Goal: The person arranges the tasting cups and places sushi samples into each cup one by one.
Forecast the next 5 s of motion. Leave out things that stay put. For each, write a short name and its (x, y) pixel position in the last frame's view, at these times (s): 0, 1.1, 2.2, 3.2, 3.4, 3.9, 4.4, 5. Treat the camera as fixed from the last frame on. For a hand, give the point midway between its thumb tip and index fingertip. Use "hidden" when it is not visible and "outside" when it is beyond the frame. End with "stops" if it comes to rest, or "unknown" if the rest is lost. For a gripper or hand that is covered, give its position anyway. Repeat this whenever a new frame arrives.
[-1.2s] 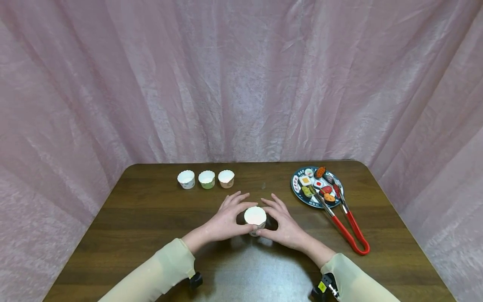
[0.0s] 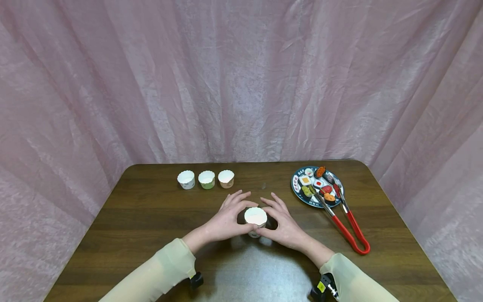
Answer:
green patterned paper cup: (256, 217) (255, 217) (237, 187) (245, 172) (248, 174) (250, 176) (248, 177) (247, 178)
left hand: (254, 215) (253, 216) (235, 187) (243, 170) (245, 172) (249, 174) (246, 176) (242, 164)
right hand: (253, 221) (253, 222) (255, 229) (255, 232) unknown

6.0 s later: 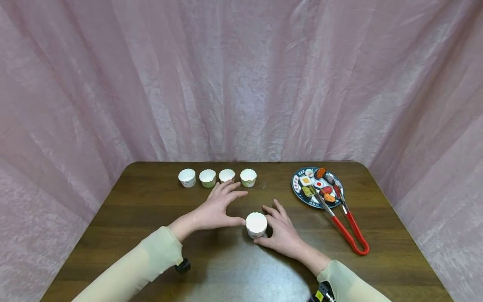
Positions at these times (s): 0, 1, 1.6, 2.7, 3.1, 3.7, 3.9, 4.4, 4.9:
white patterned paper cup: (256, 223) (256, 223) (256, 223) (257, 222) (256, 222) (256, 222) (256, 222) (255, 216) (236, 199)
left hand: (244, 206) (256, 221) (256, 221) (258, 219) (257, 220) (253, 219) (254, 219) (252, 214) (234, 197)

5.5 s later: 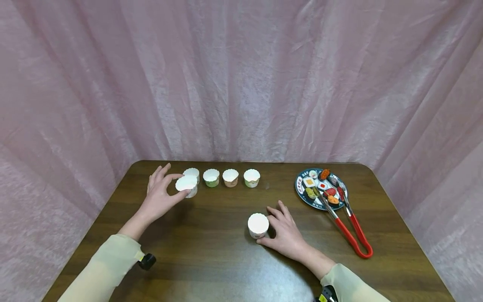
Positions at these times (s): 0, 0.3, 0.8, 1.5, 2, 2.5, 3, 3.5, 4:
white patterned paper cup: (186, 186) (182, 189) (184, 196) stops
left hand: (185, 185) (180, 187) (182, 194) (179, 187) (210, 192) (244, 216) (257, 223) stops

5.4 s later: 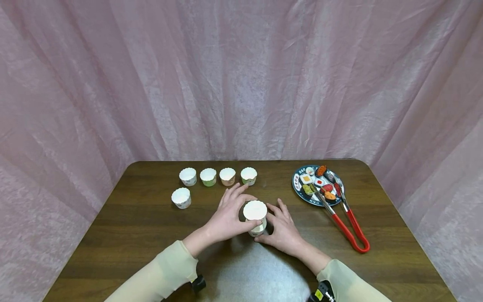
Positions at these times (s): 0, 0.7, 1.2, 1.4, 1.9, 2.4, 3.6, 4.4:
white patterned paper cup: (255, 213) (224, 195) (203, 191) (199, 187) (204, 193) (206, 198) stops
left hand: (256, 212) (226, 193) (204, 189) (201, 185) (204, 191) (206, 194) (206, 185) (231, 198)

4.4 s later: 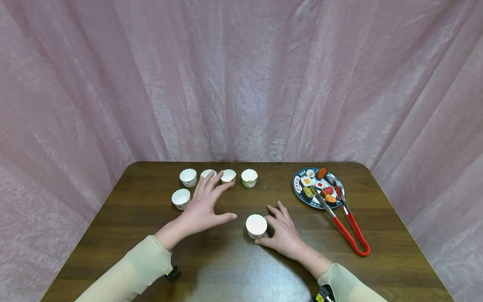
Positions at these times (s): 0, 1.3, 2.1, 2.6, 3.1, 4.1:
white patterned paper cup: (256, 226) (256, 225) (256, 225) (257, 224) (256, 220) (234, 194)
left hand: (233, 199) (254, 223) (256, 223) (257, 223) (257, 219) (235, 192)

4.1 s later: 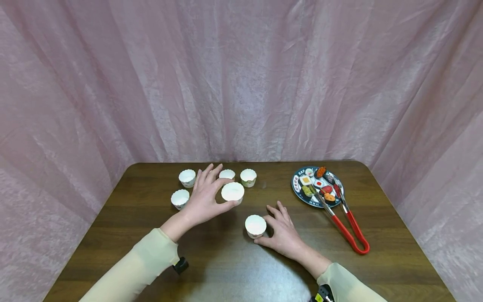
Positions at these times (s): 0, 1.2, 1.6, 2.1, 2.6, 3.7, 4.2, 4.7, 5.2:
white patterned paper cup: (256, 226) hidden (256, 226) (255, 226) (255, 227) (254, 226) (257, 214) (253, 197) (252, 199)

